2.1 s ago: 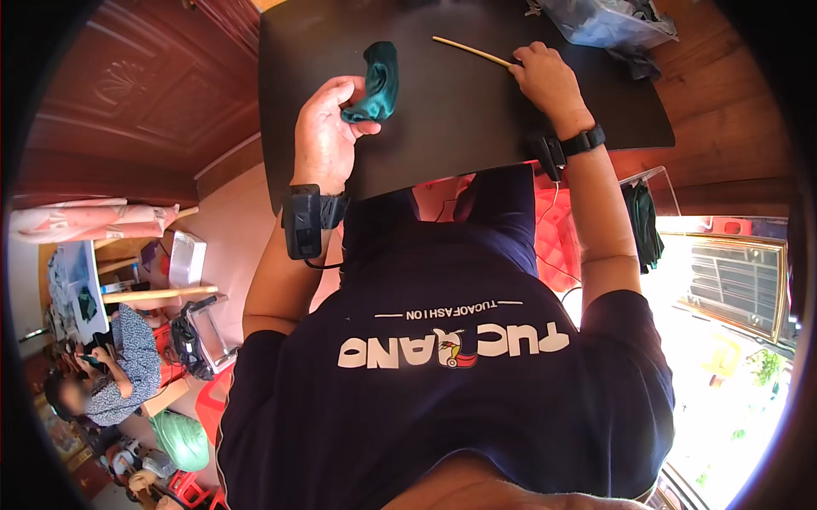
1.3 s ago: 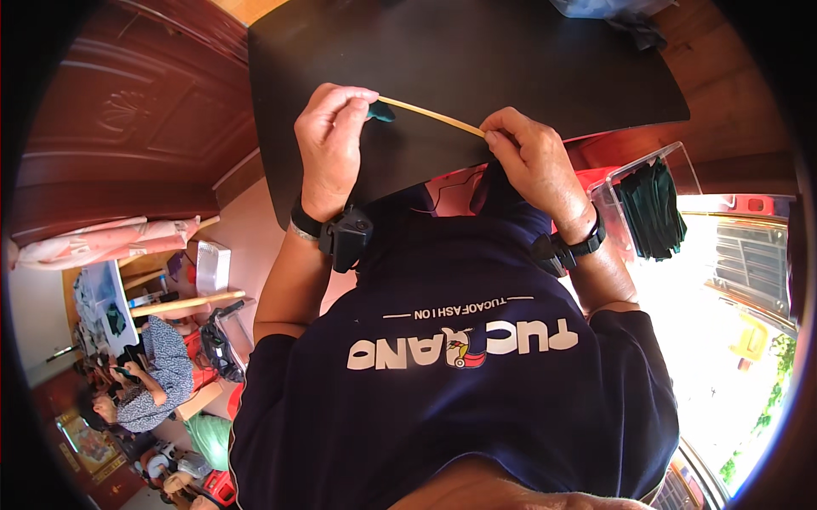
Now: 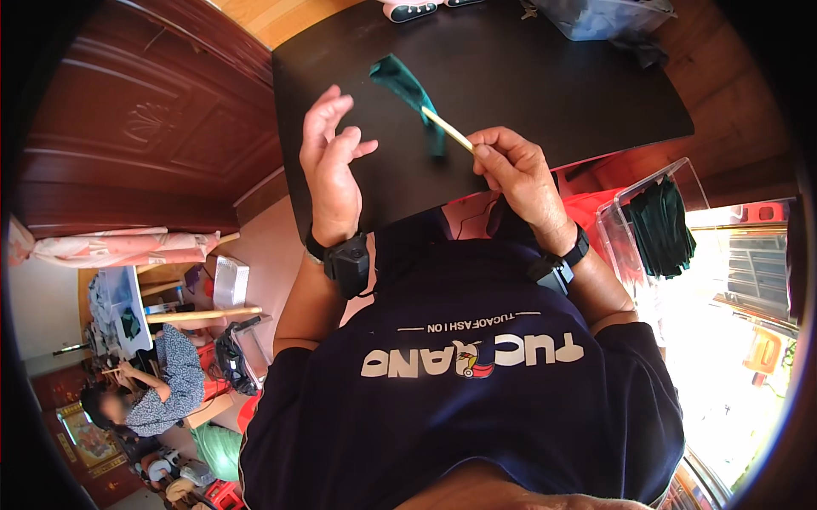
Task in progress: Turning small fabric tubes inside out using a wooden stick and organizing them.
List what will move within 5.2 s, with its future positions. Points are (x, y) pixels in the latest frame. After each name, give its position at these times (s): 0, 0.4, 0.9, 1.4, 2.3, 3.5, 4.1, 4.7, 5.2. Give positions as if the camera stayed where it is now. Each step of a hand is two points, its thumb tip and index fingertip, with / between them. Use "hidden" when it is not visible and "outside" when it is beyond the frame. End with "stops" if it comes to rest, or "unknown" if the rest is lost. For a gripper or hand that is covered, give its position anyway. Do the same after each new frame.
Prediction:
dark green velvet fabric tube: (419, 99) (395, 119) (404, 120) (423, 118) (409, 121) (418, 133) (416, 150) (446, 140) (446, 136)
thin wooden stick: (453, 133) (439, 144) (441, 148) (445, 146) (447, 148) (455, 164) (456, 171) (471, 161) (472, 156)
left hand: (345, 130)/(348, 98) (353, 106)/(385, 86) (375, 112)/(408, 94) (382, 115)/(407, 106) (370, 103)/(413, 89) (419, 142)/(439, 111) (377, 118)/(399, 113) (423, 137)/(430, 149) (394, 118)/(417, 103)
right hand: (479, 148)/(468, 147) (465, 170)/(461, 173) (463, 167)/(455, 181) (464, 168)/(450, 184) (469, 172)/(464, 177) (467, 178)/(455, 190) (473, 187)/(461, 202) (481, 168)/(473, 186) (480, 170)/(481, 175)

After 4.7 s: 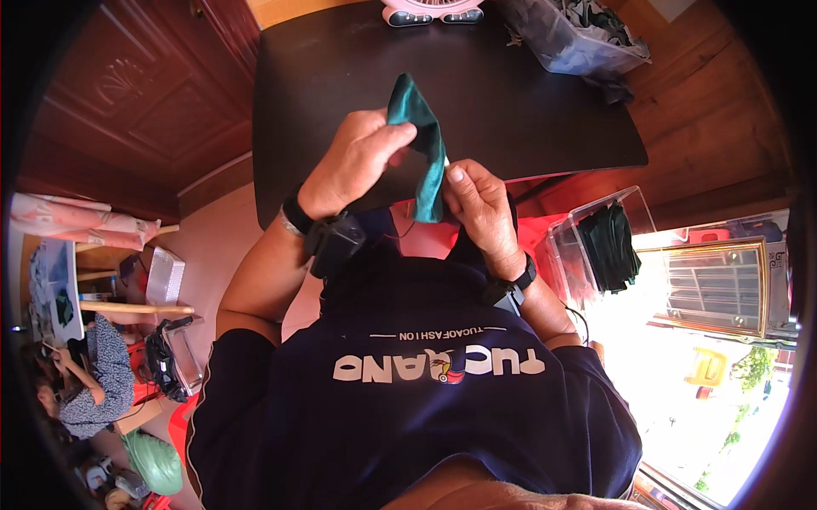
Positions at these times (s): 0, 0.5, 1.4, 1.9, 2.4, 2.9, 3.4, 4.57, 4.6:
dark green velvet fabric tube: (426, 138) (427, 134) (426, 140) (440, 116) (409, 121) (432, 111) (417, 120) (449, 129) (446, 130)
thin wooden stick: (446, 162) (445, 158) (443, 162) (462, 156) (448, 157) (464, 151) (450, 164) hidden hidden
left hand: (409, 129)/(410, 144) (384, 107)/(408, 97) (391, 106)/(414, 103) (397, 151)/(415, 137) (366, 122)/(378, 116) (356, 139)/(381, 119) (390, 111)/(432, 74) (449, 160)/(446, 159) (448, 161)/(445, 160)
right hand: (454, 169)/(443, 186) (453, 171)/(451, 178) (452, 178)/(452, 184) (465, 173)/(468, 176) (457, 178)/(460, 180) (468, 173)/(459, 173) (465, 180)/(446, 197) stops

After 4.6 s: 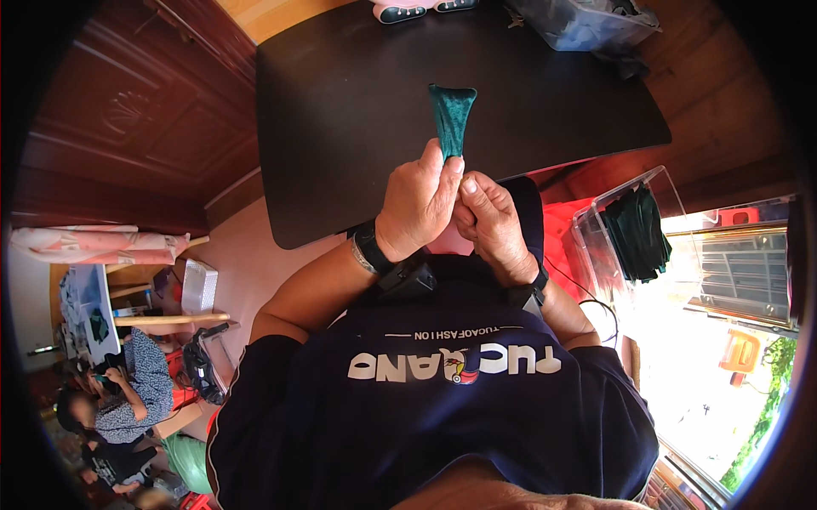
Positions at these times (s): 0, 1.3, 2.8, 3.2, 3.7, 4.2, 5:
dark green velvet fabric tube: (451, 126) (414, 149) (398, 161) (418, 133) (429, 132) (418, 148) (416, 145)
thin wooden stick: hidden (448, 176) (427, 174) (440, 155) (455, 151) (448, 173) (443, 165)
left hand: (456, 159)/(454, 157) (325, 131)/(327, 84) (357, 129)/(381, 114) (431, 221)/(451, 202) (316, 130)/(335, 87) (396, 139)/(432, 129) (364, 111)/(395, 95)
right hand: (469, 177)/(455, 199) (463, 182)/(453, 211) (445, 188)/(441, 205) (450, 160)/(442, 184) (463, 162)/(453, 172) (457, 179)/(448, 188) (451, 178)/(451, 183)

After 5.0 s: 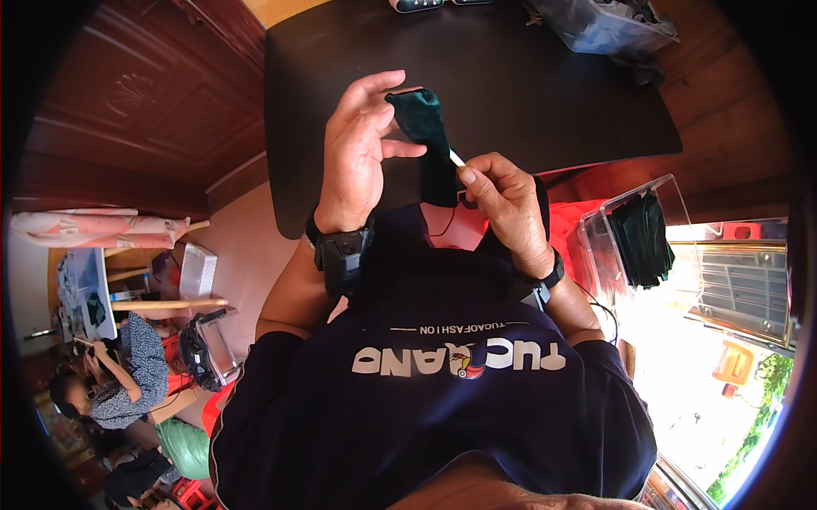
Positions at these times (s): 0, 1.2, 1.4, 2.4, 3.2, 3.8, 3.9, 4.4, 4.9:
dark green velvet fabric tube: (430, 138) (423, 150) (436, 146) (444, 143) (442, 157) (437, 147) (436, 148) (442, 166) (431, 161)
thin wooden stick: (456, 159) (454, 166) (461, 165) (466, 163) (458, 175) (459, 169) (456, 169) (457, 184) (452, 180)
left hand: (379, 100)/(411, 85) (359, 95)/(387, 93) (385, 104)/(411, 96) (399, 107)/(422, 86) (402, 125)/(431, 102) (385, 114)/(413, 101) (387, 115)/(416, 102) (409, 137)/(432, 136) (391, 125)/(415, 126)
right hand: (463, 173)/(463, 178) (469, 183)/(462, 183) (472, 180)/(465, 179) (472, 175)/(467, 175) (462, 189)/(457, 191) (469, 187)/(465, 189) (465, 190)/(461, 193) (464, 192)/(456, 204) (459, 195)/(457, 199)

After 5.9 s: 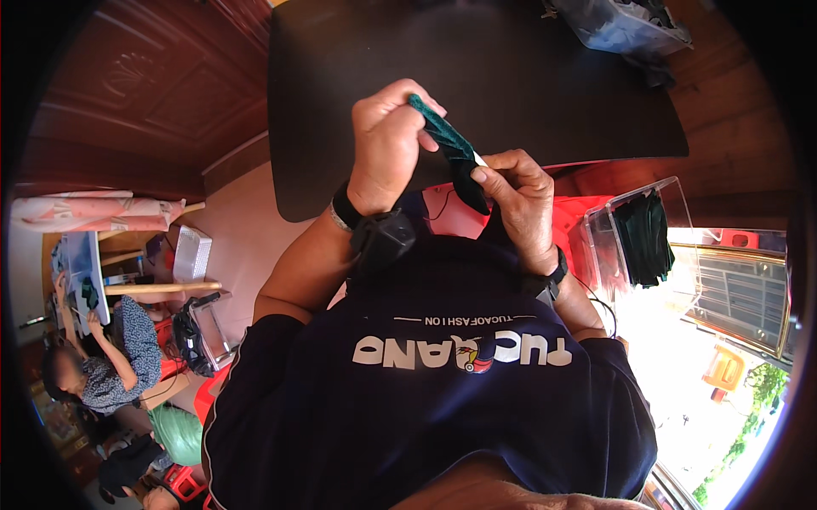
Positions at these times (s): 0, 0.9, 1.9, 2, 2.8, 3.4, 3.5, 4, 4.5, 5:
dark green velvet fabric tube: (456, 148) (410, 103) (449, 120) (456, 121) (458, 123) (467, 158) (475, 171) (561, 250) (697, 229) hidden
thin wooden stick: (480, 161) (542, 86) stops
left hand: (415, 116)/(438, 115) (351, 56)/(370, 51) (404, 199)/(409, 135) (404, 202)/(410, 136) (330, 192)/(338, 157) (417, 178)/(438, 141) (431, 178)/(447, 149) (495, 206)/(480, 202) (464, 163)/(460, 173) (455, 166)/(453, 171)
right hand: (480, 168)/(484, 167) (486, 115)/(488, 84) (382, 203)/(392, 120) (394, 202)/(408, 118) (469, 160)/(489, 99) (490, 182)/(489, 158) (503, 192)/(498, 176) (598, 279)/(595, 268) (701, 218)/(698, 213) (687, 234)/(686, 222)

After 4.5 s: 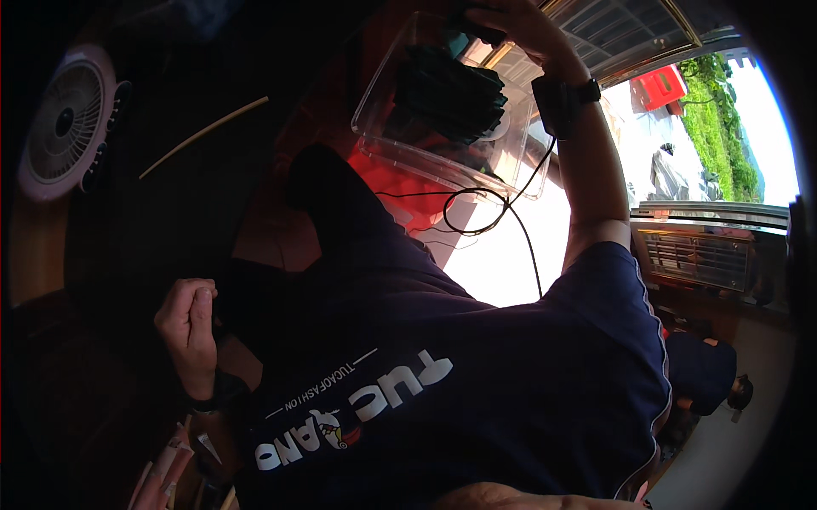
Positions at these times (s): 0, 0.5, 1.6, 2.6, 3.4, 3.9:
left hand: (200, 288)/(211, 289) (201, 293)/(209, 292) (174, 321)/(177, 317) (167, 348)/(169, 344) (108, 284)/(116, 261) (121, 283)/(122, 269)
right hand: (466, 14)/(461, 13) (485, 37)/(472, 30) outside unknown

